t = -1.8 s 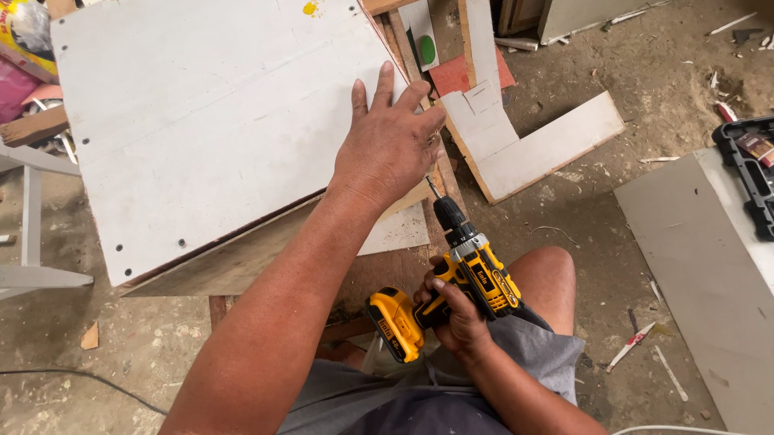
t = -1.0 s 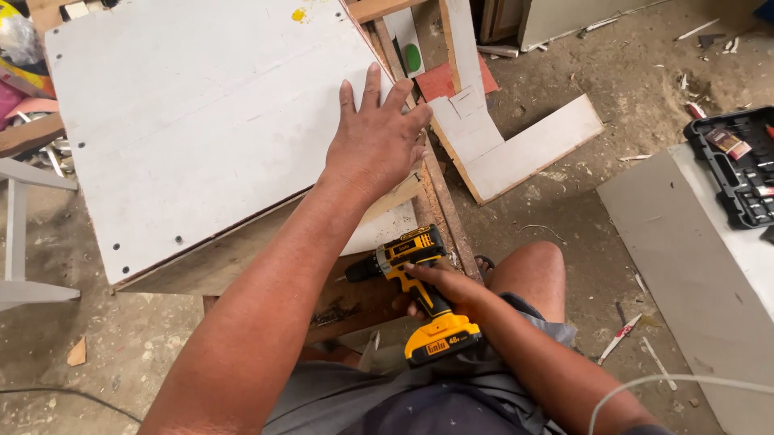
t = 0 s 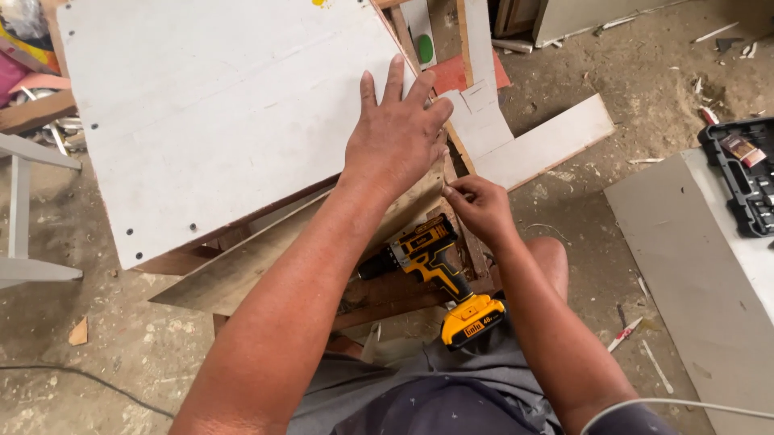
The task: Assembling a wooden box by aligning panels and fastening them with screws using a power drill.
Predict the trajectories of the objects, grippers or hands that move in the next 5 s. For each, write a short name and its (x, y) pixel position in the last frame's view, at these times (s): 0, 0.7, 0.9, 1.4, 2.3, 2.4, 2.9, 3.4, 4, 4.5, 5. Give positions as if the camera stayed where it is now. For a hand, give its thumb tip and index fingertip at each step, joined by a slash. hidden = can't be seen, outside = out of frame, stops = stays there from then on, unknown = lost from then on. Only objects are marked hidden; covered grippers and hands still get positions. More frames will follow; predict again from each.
white wooden box: (227, 118) (227, 118) (243, 103) (279, 20) (259, 87) (259, 84) (257, 88) (264, 106) (279, 114) stops
thin plywood panel: (284, 248) (329, 237) (319, 216) (290, 72) outside outside outside outside outside outside outside
small black screw: (446, 184) hidden hidden hidden hidden outside outside outside outside outside outside
left hand: (446, 148)/(442, 111) (255, 293)/(172, 296) (240, 263)/(216, 246) (141, 82)/(136, 108) outside outside outside outside outside (2, 122)/outside (36, 120)/outside
right hand: (443, 194)/(441, 194) (432, 184)/(435, 185) (429, 178)/(431, 178) (476, 72)/(479, 97) outside outside outside outside outside outside outside

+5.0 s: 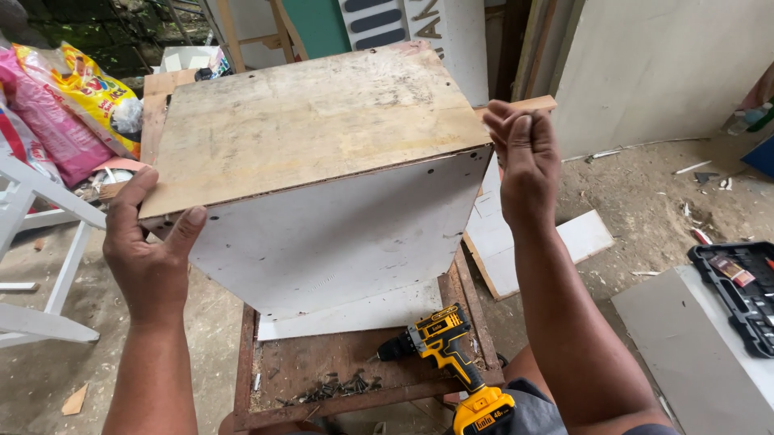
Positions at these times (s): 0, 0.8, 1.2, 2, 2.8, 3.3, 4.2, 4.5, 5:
thin plywood panel: (317, 121) (309, 87) (312, 108) (316, 118) (312, 123) (314, 121) stops
small black screw: (532, 112) (537, 79) (528, 99) (521, 122) (511, 130) (531, 135) (474, 176) (483, 175) (489, 168)
left hand: (196, 207)/(149, 175) (113, 127)/(106, 112) (141, 175)/(134, 154) (178, 207)/(151, 181) (184, 205)/(154, 188) (170, 180)/(148, 175) (457, 49)/(430, 30) (439, 45)/(428, 40) (433, 49)/(429, 45)
right hand: (521, 123)/(505, 134) (531, 86)/(513, 107) (517, 107)/(505, 125) (513, 130)/(503, 148) (500, 135)/(490, 137) (524, 142)/(506, 144) (483, 175)/(469, 176) (493, 173)/(475, 174) (495, 165)/(479, 168)

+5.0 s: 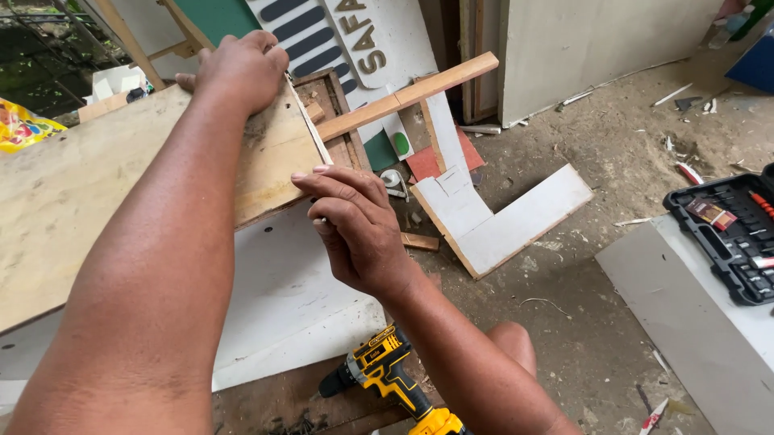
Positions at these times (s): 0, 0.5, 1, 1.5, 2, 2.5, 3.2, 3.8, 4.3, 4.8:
thin plywood panel: (145, 179) (119, 201) (140, 176) (97, 194) (90, 200) (70, 209) (100, 203) (100, 203) (162, 189) (161, 192)
left hand: (269, 57)/(276, 49) (289, 39)/(253, 11) (31, 272)/(55, 221) outside outside (253, 246)/(211, 152) (265, 223)/(281, 167) (272, 206)/(282, 169) (226, 81)/(235, 83) (210, 74)/(207, 86)
right hand: (322, 218)/(312, 220) (327, 231)/(321, 226) (313, 228)/(322, 218) (313, 220)/(326, 211) (302, 215)/(321, 210) (306, 222)/(314, 219) (296, 125)/(277, 108) (289, 142)/(286, 158) (291, 139)/(285, 156) (292, 137)/(284, 155)

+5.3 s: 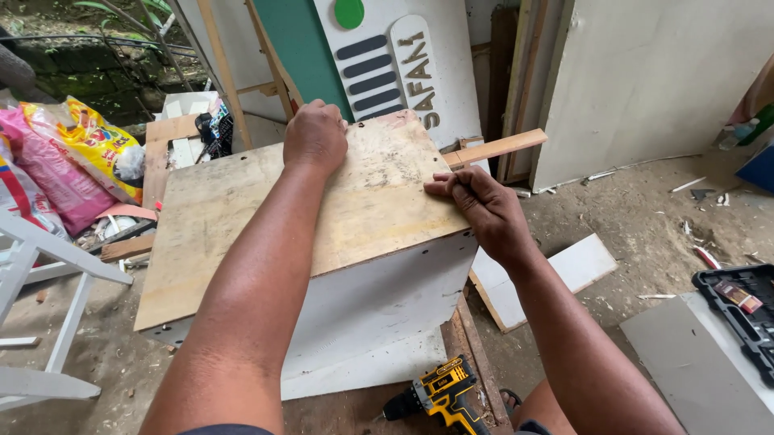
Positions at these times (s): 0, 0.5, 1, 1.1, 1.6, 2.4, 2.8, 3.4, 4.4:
yellow and black cordless drill: (449, 395) (449, 395) (449, 395) (449, 395) (449, 395) (445, 401) (442, 403) (474, 405) (715, 184)
small black screw: hidden hidden hidden hidden (446, 184) (445, 172) (453, 180) (452, 204) hidden
left hand: (343, 124)/(338, 127) (350, 128)/(363, 134) (438, 152)/(438, 141) (460, 171)/(447, 160) (437, 180)/(440, 178) (443, 178)/(448, 173) (450, 185)/(465, 186) (446, 197)/(457, 198) (429, 175)/(444, 173)
right hand: (453, 185)/(443, 195) (453, 184)/(442, 195) (447, 187)/(439, 188) (448, 189)/(446, 168) (499, 178)/(493, 142) (447, 413)/(462, 361) (449, 431)/(465, 406) (474, 426)/(471, 416) (677, 214)/(705, 230)

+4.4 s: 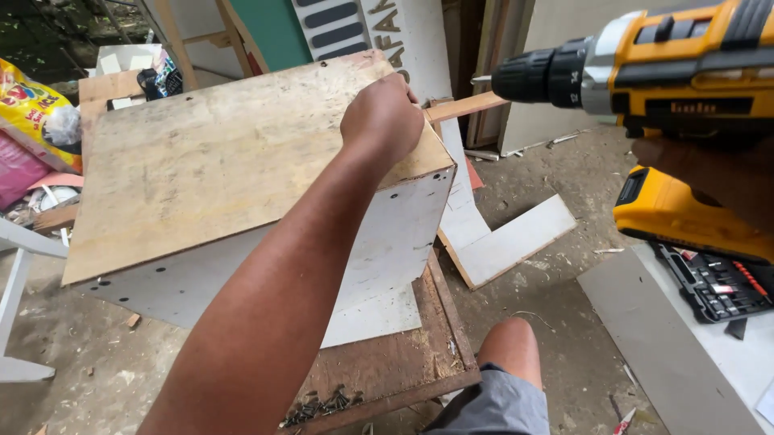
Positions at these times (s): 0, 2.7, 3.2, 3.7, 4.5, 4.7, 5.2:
yellow and black cordless drill: (683, 109) hidden hidden outside outside outside (576, 115)
left hand: (398, 114)/(414, 113) (381, 104)/(403, 88) (404, 103)/(406, 79) (398, 101)/(415, 70) (399, 102)/(411, 103) (375, 90)/(396, 83) (383, 80)/(374, 61)

